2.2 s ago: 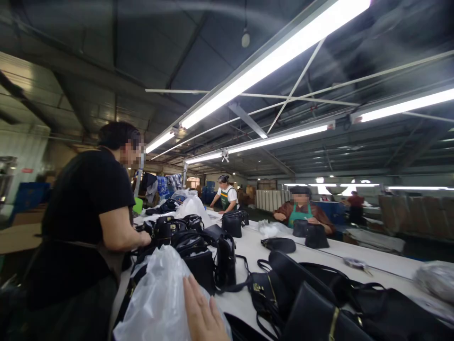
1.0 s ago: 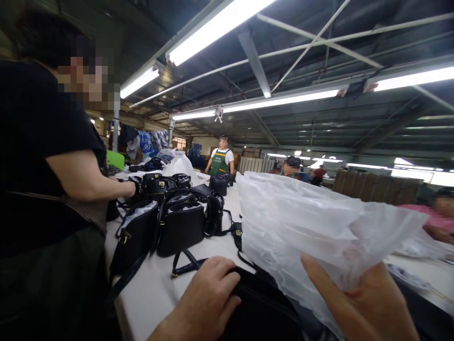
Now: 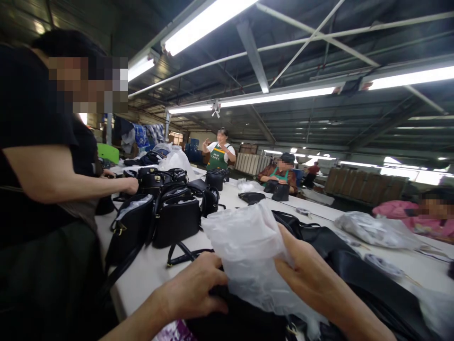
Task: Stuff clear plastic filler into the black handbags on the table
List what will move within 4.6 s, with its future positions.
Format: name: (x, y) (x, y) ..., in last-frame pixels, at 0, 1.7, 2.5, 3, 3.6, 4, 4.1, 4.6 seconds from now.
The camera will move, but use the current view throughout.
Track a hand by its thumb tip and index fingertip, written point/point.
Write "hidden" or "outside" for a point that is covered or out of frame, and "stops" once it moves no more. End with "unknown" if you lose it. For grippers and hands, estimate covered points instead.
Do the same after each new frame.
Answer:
clear plastic filler: (252, 256) (235, 280) (231, 283) (222, 308) (225, 290) (228, 317) (228, 320) (224, 313)
black handbag with thin strap: (238, 320) (231, 335) (224, 327) (205, 327) (211, 329) outside outside outside
left hand: (230, 316)/(234, 304) (217, 307)/(227, 296) (212, 299)/(206, 288) (202, 291)/(189, 306) (215, 300)/(199, 298) (205, 308)/(192, 323) (205, 309)/(193, 319) (205, 334)/(208, 337)
right hand: (275, 259)/(258, 219) (250, 339)/(234, 291) (244, 300)/(234, 296) (236, 322)/(232, 315) (232, 321)/(227, 299) (234, 317)/(232, 310) (229, 322)/(228, 313) outside/(223, 310)

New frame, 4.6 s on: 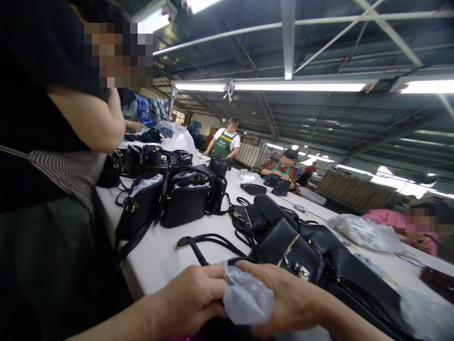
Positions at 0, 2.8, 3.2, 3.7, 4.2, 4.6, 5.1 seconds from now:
clear plastic filler: (247, 296) hidden outside outside outside (325, 332) outside
black handbag with thin strap: (223, 330) (226, 338) outside outside hidden outside outside
left hand: (232, 314)/(235, 317) outside outside outside outside outside outside

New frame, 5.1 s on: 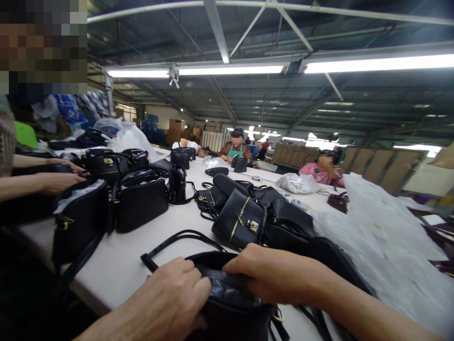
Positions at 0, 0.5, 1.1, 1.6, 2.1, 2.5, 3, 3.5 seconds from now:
clear plastic filler: (226, 286) (220, 275) (212, 282) (155, 222) (135, 201) (127, 193) (129, 192) (132, 195)
black handbag with thin strap: (231, 317) (217, 313) (224, 271) (164, 230) (140, 213) (131, 222) (126, 221) (130, 223)
black handbag with gold zipper and lock: (240, 221) (240, 221) (240, 221) (240, 221) (240, 221) (234, 222) (232, 220) (198, 238)
left hand: (199, 316)/(201, 309) (184, 292)/(187, 296) (205, 292)/(223, 274) unknown
right hand: (252, 285)/(240, 297) (249, 286)/(257, 300) unknown

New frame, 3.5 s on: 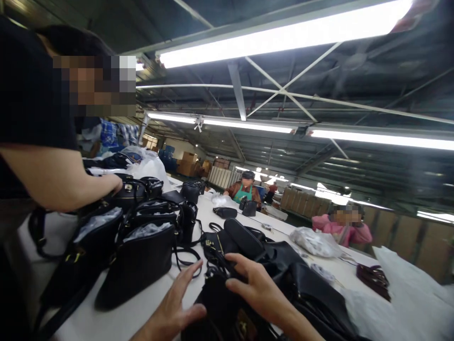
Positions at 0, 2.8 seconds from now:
black handbag with gold zipper and lock: (223, 308) outside
left hand: (197, 308)/(199, 265) (224, 305)/(241, 293)
right hand: (234, 282)/(226, 256) outside

